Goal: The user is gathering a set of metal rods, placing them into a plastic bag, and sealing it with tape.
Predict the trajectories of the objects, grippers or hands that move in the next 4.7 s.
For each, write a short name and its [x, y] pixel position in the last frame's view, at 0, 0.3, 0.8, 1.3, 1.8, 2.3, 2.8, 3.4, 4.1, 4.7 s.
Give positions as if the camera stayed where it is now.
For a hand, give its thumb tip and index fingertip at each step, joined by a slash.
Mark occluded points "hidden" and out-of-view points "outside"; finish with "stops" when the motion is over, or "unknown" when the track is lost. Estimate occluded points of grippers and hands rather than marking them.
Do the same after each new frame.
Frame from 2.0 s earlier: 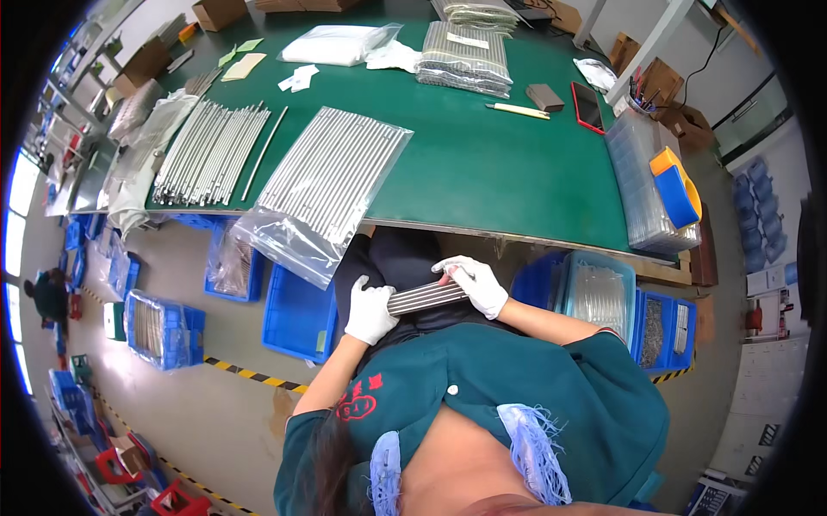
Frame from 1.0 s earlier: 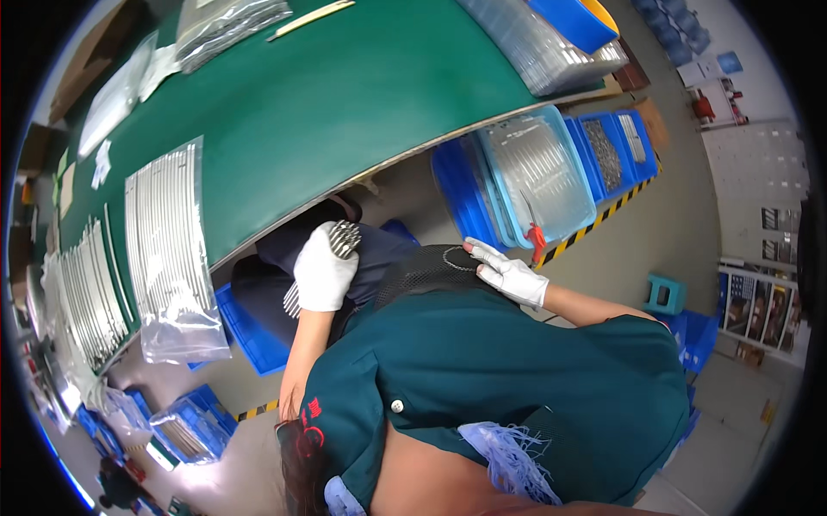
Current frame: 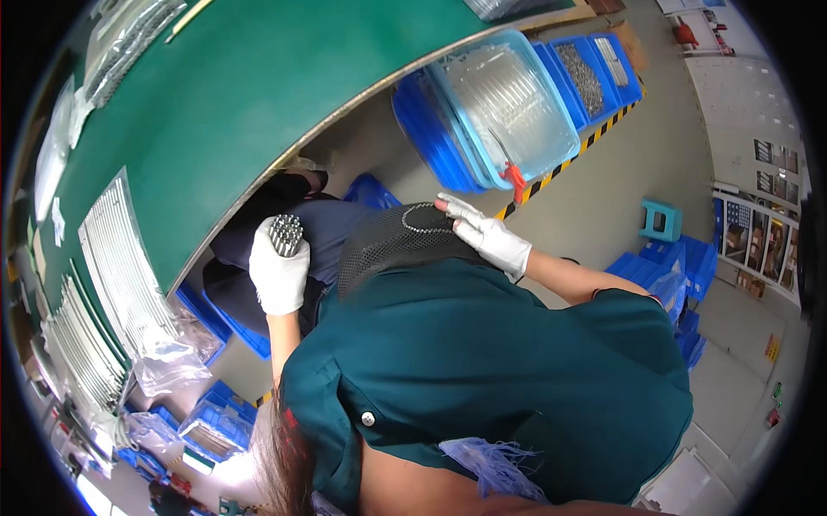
red air blow gun: [514, 178] [514, 178] [511, 179] [506, 138] [392, 197] [374, 172] [376, 199] [379, 193] [388, 172] [391, 175]
right hand: [453, 226]/[437, 204] [497, 207]/[493, 218] [505, 193]/[515, 187] [502, 150]/[498, 161] [409, 218]/[408, 194] [387, 193]/[401, 177] [387, 217]/[409, 209] [388, 209]/[412, 208] [398, 194]/[414, 187] [401, 199]/[416, 190]

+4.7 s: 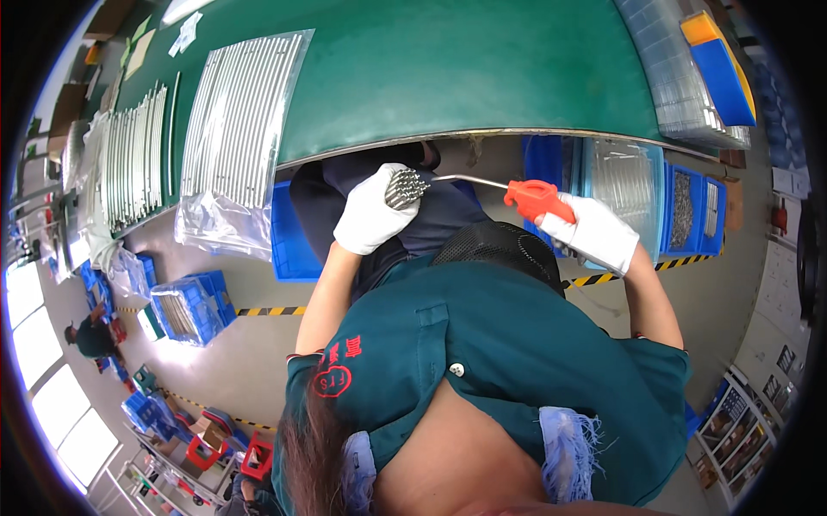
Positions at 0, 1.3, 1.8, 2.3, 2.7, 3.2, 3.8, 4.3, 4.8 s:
red air blow gun: [536, 200] [526, 210] [528, 191] [522, 201] [515, 201] [525, 193] [518, 201] [529, 191] [530, 209]
right hand: [535, 223]/[543, 223] [528, 227]/[536, 236] [528, 225]/[533, 227] [523, 220]/[531, 230] [516, 219]/[523, 227] [524, 217]/[532, 219] [519, 223]/[528, 228] [528, 216]/[540, 218] [531, 231]/[538, 236]

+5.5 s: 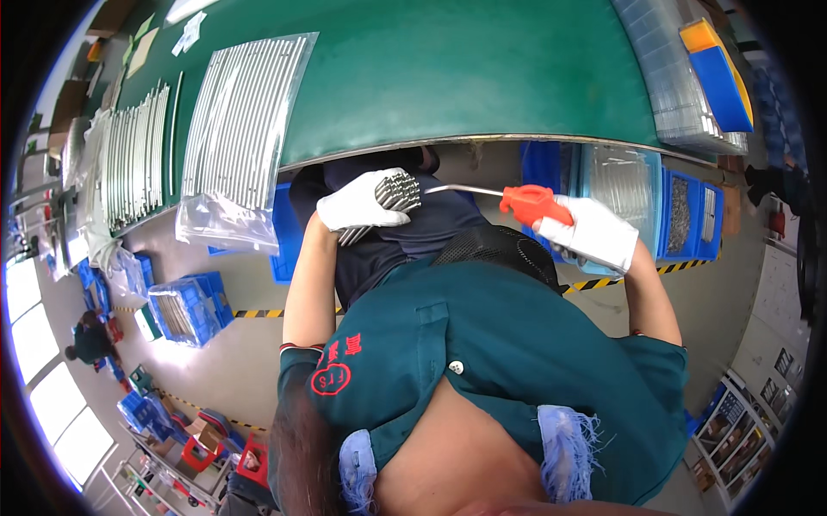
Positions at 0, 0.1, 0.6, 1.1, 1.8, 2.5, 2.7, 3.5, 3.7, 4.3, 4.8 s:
red air blow gun: [532, 204] [531, 207] [523, 201] [517, 197] [512, 188] [505, 194] [514, 195] [527, 212] [534, 217] [616, 239] [587, 261]
right hand: [533, 228]/[541, 226] [532, 232]/[539, 233] [525, 220]/[535, 222] [518, 222]/[531, 228] [516, 214]/[526, 216] [509, 216]/[518, 220] [518, 214]/[527, 223] [527, 232]/[537, 237] [535, 236]/[542, 241] [603, 240]/[605, 236] [574, 276]/[582, 285]

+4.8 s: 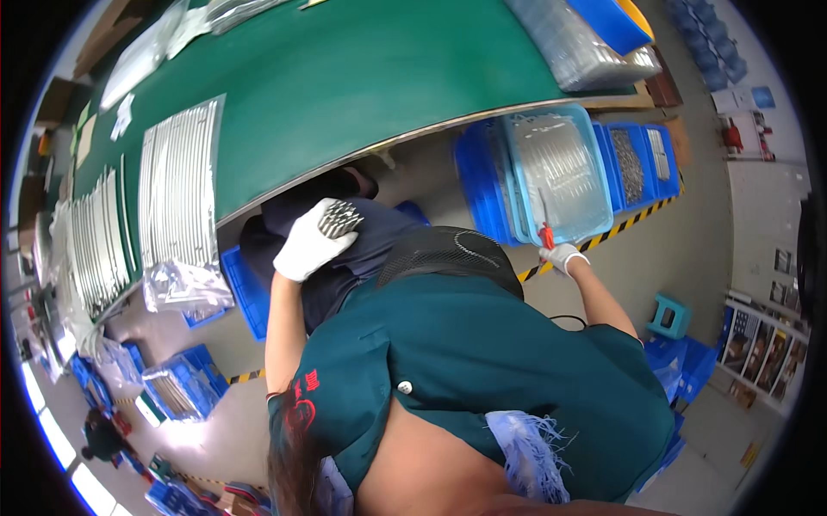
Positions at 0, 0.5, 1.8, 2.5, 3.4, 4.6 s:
bundle of metal rods: [335, 223] [326, 244] [323, 284] [315, 281] [328, 291] [316, 265]
left hand: [354, 234]/[344, 211] [341, 240]/[322, 225] [350, 282]/[304, 262] [330, 307]/[332, 267] [342, 309]/[335, 275] [271, 251]/[279, 250]
right hand: [539, 255]/[550, 260] [363, 256]/[338, 210] [330, 303]/[293, 270] [329, 305]/[296, 271] [342, 310]/[309, 282] [340, 285]/[351, 282]

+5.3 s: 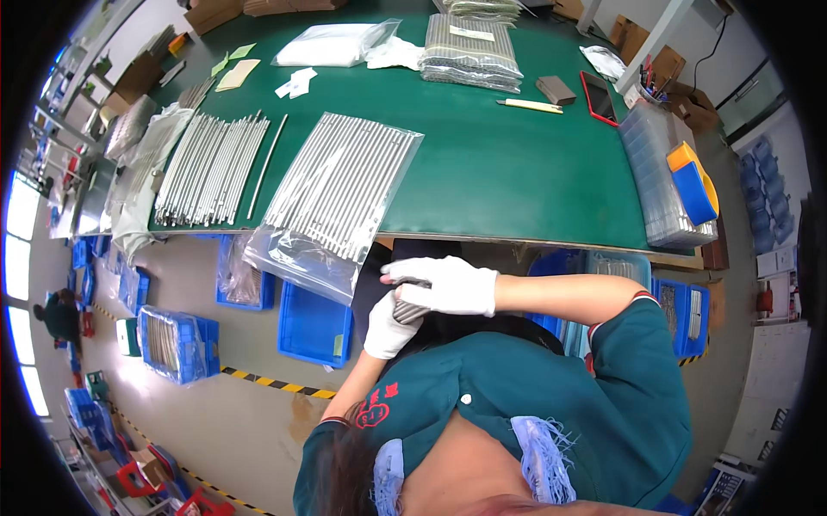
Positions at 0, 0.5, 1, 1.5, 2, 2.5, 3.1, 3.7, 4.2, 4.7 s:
bundle of metal rods: [410, 304] [417, 282] [442, 284] stops
red air blow gun: hidden hidden [591, 357] [579, 367] [605, 346] [540, 316] [540, 305] [542, 306] [546, 304] [543, 313]
left hand: [416, 313]/[409, 297] [441, 290]/[438, 273] [454, 291]/[457, 269] [448, 291]/[449, 271] [451, 296]/[452, 276] stops
right hand: [399, 293]/[388, 281] [415, 288]/[407, 267] [564, 374]/[561, 386] [569, 372]/[575, 377] [590, 351]/[596, 331] [537, 328]/[533, 320] [536, 313]/[533, 316] [537, 314]/[538, 323] [539, 316]/[540, 321] [539, 325]/[539, 332]

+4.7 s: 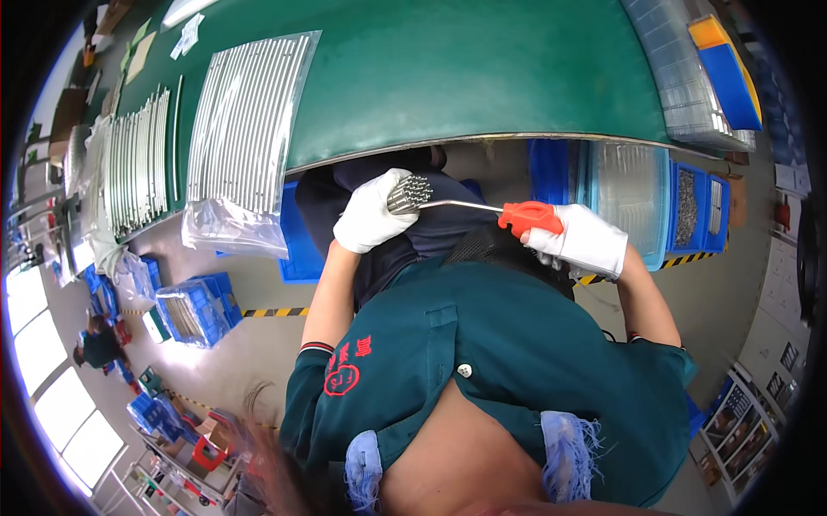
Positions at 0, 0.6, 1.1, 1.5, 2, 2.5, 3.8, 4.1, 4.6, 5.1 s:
red air blow gun: [530, 218] [532, 219] [533, 210] [534, 199] [527, 207] [525, 196] [533, 208] [534, 202] [535, 211] [533, 208]
right hand: [522, 237]/[527, 241] [525, 237]/[530, 241] [525, 229]/[526, 222] [524, 223]/[531, 218] [517, 227]/[521, 230] [515, 218]/[524, 220] [524, 227]/[528, 228] [524, 222]/[530, 220] [525, 231]/[533, 232] [523, 227]/[528, 226]

